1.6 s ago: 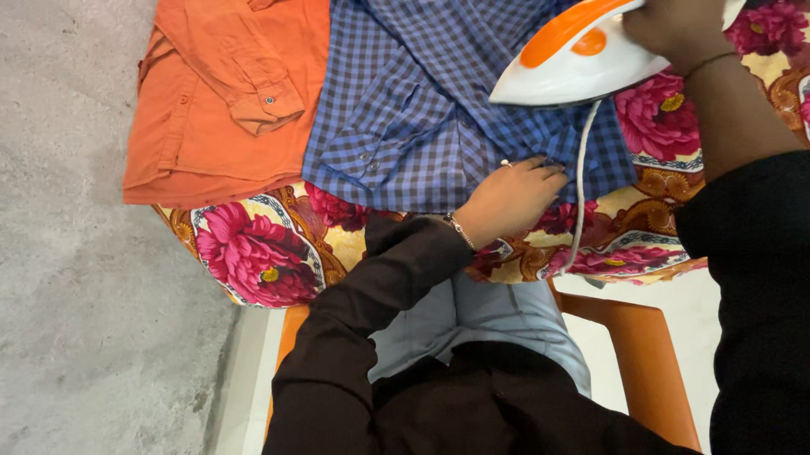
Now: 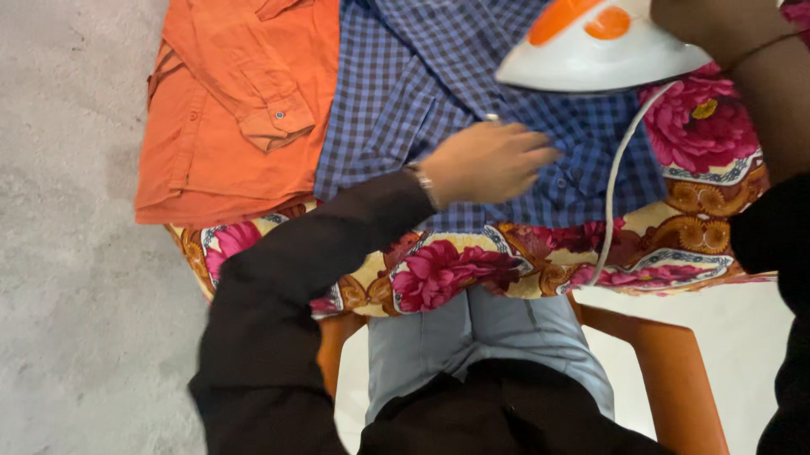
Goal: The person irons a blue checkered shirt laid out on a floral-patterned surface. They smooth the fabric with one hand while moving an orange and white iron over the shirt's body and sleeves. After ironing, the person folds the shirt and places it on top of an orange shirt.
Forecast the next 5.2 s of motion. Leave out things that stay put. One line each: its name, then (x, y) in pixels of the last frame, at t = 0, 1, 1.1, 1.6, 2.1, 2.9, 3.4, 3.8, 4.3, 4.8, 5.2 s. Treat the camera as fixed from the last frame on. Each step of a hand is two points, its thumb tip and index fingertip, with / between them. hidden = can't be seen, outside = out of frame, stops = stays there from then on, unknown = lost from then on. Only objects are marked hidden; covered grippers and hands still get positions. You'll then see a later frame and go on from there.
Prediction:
orange and white iron: hidden (517, 15) (517, 17) (512, 4) (523, 8) outside outside outside outside outside (414, 2)
left hand: (535, 176)/(533, 164) (407, 22)/outside (405, 22)/outside (408, 17)/outside (397, 5)/outside (404, 16)/(381, 1) (402, 20)/outside (388, 23)/(366, 3) (387, 34)/(366, 8) (368, 36)/outside (366, 33)/(354, 2)

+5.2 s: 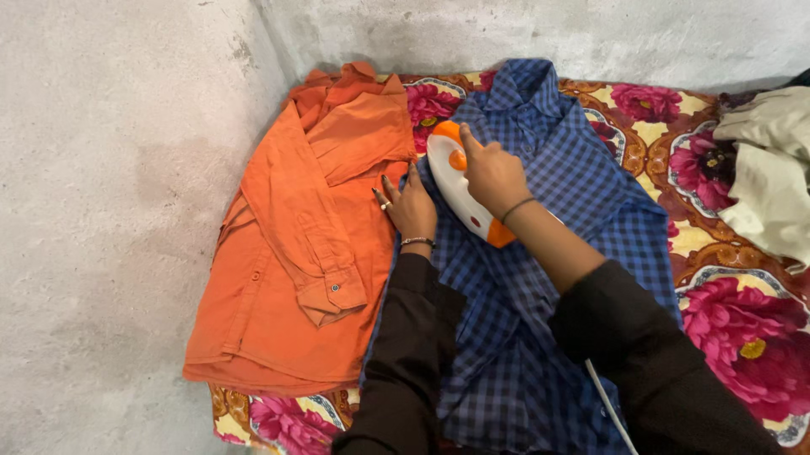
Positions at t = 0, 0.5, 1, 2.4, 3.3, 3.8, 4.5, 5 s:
orange and white iron: (464, 179) (462, 181) (494, 169) (580, 239) (599, 286) (608, 327) (624, 324) (653, 357)
left hand: (416, 188)/(409, 161) (418, 194)/(408, 164) (424, 180)/(410, 162) (478, 188)/(482, 174) (511, 224)/(507, 197) (507, 220)/(503, 193) (566, 273)/(571, 239) (569, 272)/(573, 238)
right hand: (471, 173)/(466, 125) (479, 172)/(461, 125) (511, 160)/(496, 107) (593, 231)/(594, 208) (613, 272)/(618, 249) (624, 315)/(628, 285) (631, 309)/(640, 278) (666, 343)/(681, 314)

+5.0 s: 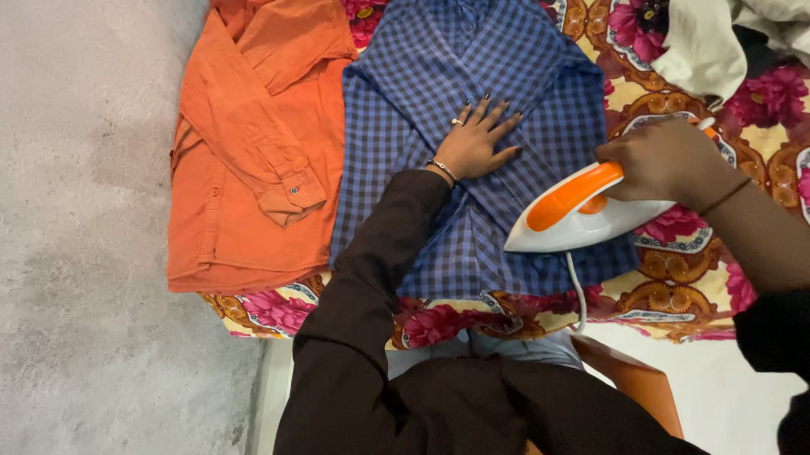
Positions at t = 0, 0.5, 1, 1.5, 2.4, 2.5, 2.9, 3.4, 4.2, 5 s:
orange and white iron: (589, 211) (699, 170) (557, 147) (537, 154) (528, 98) (500, 86) (485, 70) (528, 70) (506, 101) (530, 156)
left hand: (515, 152)/(518, 116) (543, 227)/(555, 191) (566, 285)/(582, 252) (463, 71)/(448, 54) (421, 91)/(414, 65) (421, 93)/(413, 69) (421, 95)/(414, 72) (420, 96)/(415, 73) (419, 96)/(414, 72) (448, 101)/(466, 88)
right hand: (599, 196)/(613, 167) (708, 152)/(733, 125) (552, 128)/(594, 113) (540, 145)/(536, 90) (534, 82)/(537, 17) (504, 67)/(502, 4) (496, 38)/outside (547, 34)/outside (524, 77)/(517, 34) (544, 145)/(559, 120)

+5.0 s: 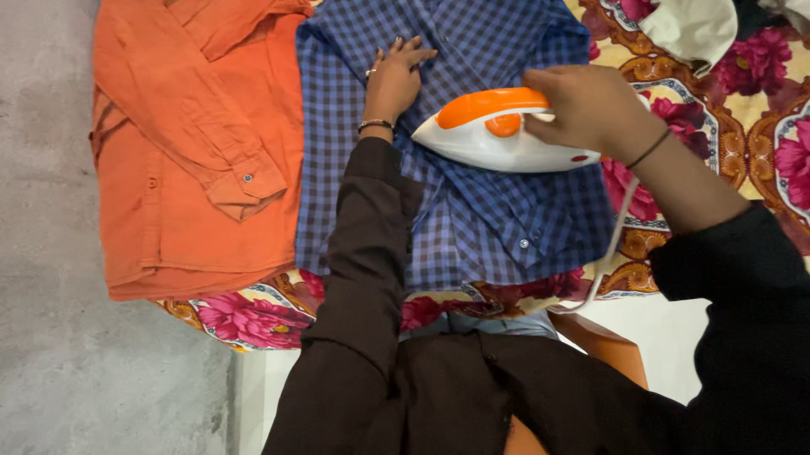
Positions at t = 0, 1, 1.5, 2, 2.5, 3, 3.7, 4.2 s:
orange and white iron: (506, 134) (578, 223) (591, 237) (591, 261) (735, 82) outside outside outside
left hand: (415, 67)/(434, 52) (462, 84)/(443, 53) (512, 143)/(496, 95) (513, 140)/(496, 94) stops
right hand: (522, 121)/(537, 92) (587, 198)/(610, 185) (601, 223)/(619, 204) (605, 250)/(623, 229) outside/(788, 85) outside outside outside

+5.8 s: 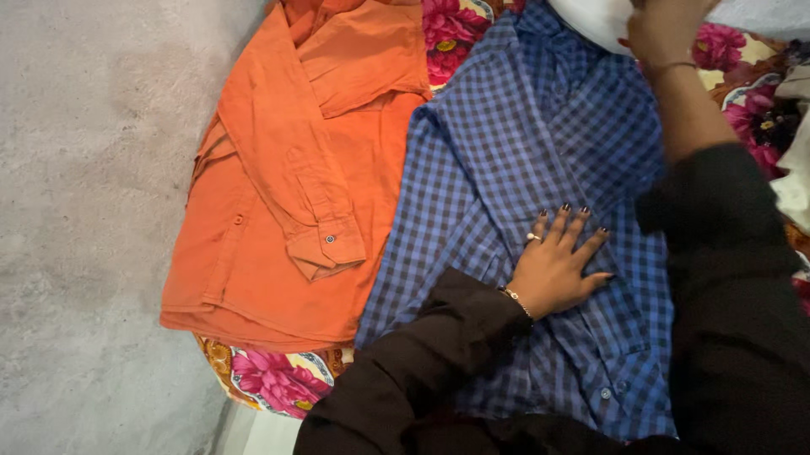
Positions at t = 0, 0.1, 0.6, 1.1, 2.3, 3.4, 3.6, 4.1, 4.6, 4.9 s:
orange and white iron: (602, 18) (597, 27) (572, 67) (579, 102) (596, 195) (629, 267) (624, 275) (766, 296) (622, 296) (606, 311)
left hand: (607, 277)/(603, 228) (609, 278)/(605, 229) (606, 281)/(603, 232) (605, 282)/(603, 235) (611, 250)/(597, 185) (591, 413)/(595, 364) (580, 397)/(575, 353) (493, 378)/(486, 335) (595, 446)/(611, 409) outside/(600, 431)
right hand: (649, 19)/(644, 11) (653, 27)/(648, 15) (624, 53)/(623, 21) (633, 84)/(629, 55) (645, 191)/(634, 152) (697, 278)/(705, 248) (701, 293)/(708, 261) outside (675, 318)/(705, 289) (633, 321)/(664, 296)

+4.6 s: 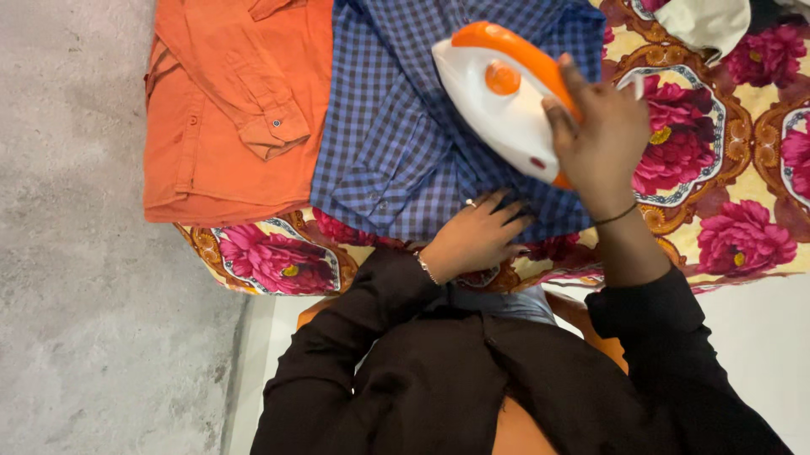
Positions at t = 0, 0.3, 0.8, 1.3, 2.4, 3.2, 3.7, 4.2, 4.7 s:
orange and white iron: (509, 101) (500, 121) (538, 118) (581, 96) (434, 176) (434, 213) (431, 233) (719, 79) (793, 55)
left hand: (520, 250)/(529, 217) (515, 255)/(518, 233) (513, 243)/(505, 224) (516, 262)/(531, 216) (334, 231)/(331, 225) (331, 188)/(326, 194) (365, 177)/(359, 148) (368, 172)/(364, 148) (370, 170)/(366, 146)
right hand: (554, 107)/(569, 68) (525, 125)/(541, 88) (569, 133)/(586, 92) (616, 113)/(640, 73) (467, 173)/(484, 141) (475, 219)/(484, 180) (478, 254)/(474, 216) (659, 157)/(688, 127) (705, 95)/(784, 79)

